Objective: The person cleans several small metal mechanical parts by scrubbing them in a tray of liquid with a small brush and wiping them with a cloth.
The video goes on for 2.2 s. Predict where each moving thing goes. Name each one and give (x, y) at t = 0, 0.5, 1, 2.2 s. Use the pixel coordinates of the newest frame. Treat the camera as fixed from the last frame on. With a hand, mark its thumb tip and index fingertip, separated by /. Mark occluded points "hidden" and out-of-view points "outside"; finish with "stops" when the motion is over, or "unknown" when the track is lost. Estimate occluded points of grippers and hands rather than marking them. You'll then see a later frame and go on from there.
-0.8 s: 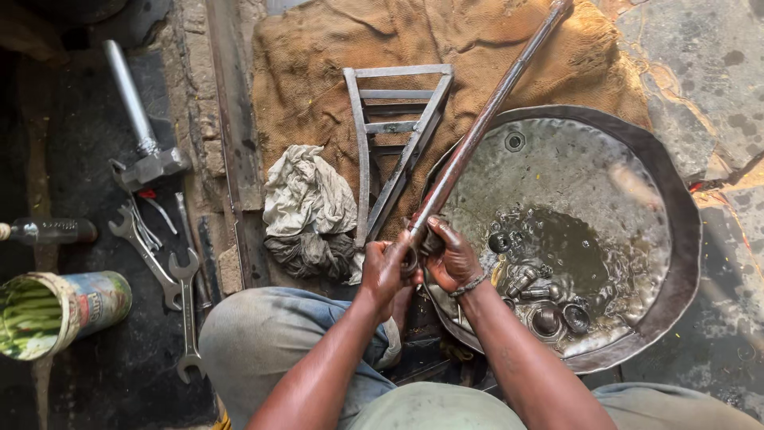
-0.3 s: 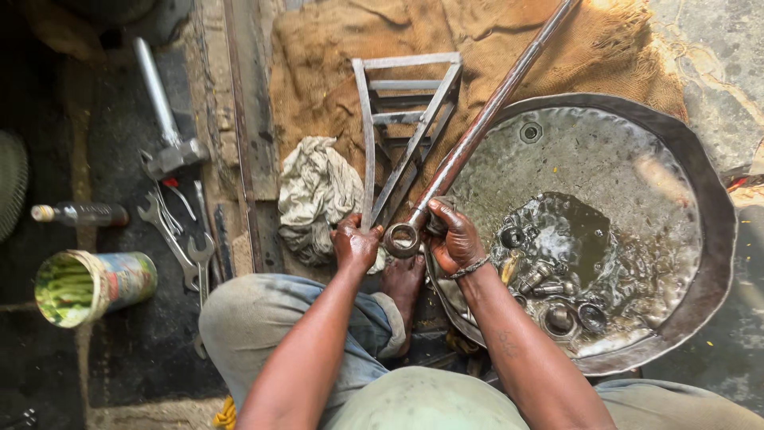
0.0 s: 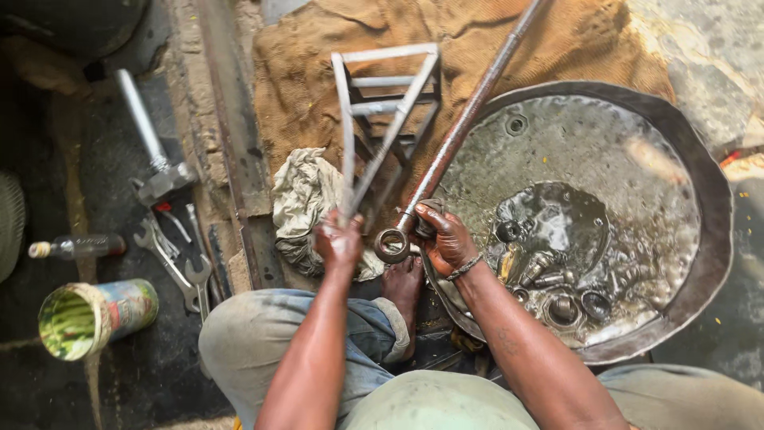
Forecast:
long metal rod with ring end: (466, 119) (440, 128) (450, 121) (450, 121)
large round metal tray: (578, 221) (578, 221) (578, 221) (590, 232)
small dark scrubbing rag: (426, 220) (389, 218) (511, 228) hidden
left hand: (359, 218)/(341, 213) (337, 220)/(321, 208) (348, 197)/(316, 176) (460, 240)/(453, 231)
right hand: (421, 210)/(417, 208) (378, 214)/(377, 208) (499, 227)/(502, 216) (698, 332)/(705, 333)

